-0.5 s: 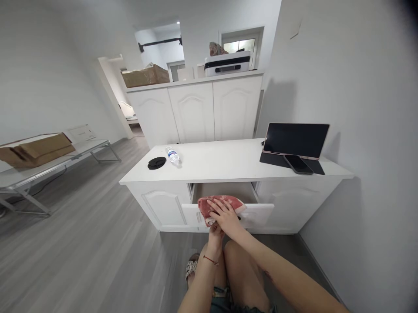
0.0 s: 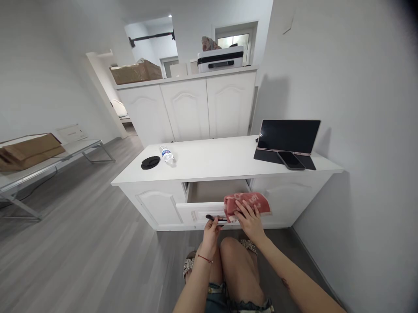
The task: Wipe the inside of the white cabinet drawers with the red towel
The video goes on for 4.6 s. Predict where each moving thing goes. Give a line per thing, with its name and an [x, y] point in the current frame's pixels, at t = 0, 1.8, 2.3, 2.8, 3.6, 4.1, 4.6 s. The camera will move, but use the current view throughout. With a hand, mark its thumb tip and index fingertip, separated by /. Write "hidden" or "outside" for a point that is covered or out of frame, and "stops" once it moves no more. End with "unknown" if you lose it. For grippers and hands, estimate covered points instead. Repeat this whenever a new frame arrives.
red towel: [246, 205] [193, 213] [222, 208] hidden hidden [273, 237] [257, 254]
white drawer with black handle: [220, 202] [221, 202] [221, 199] [220, 200] [218, 191] stops
left hand: [220, 216]/[219, 218] [191, 251]/[188, 249] [218, 228]/[213, 225] [219, 214]/[214, 219] [218, 196]/[212, 201] [218, 191]/[212, 196] [238, 239]/[240, 238]
right hand: [239, 217]/[231, 213] [199, 212]/[198, 208] [224, 217]/[219, 208] unknown

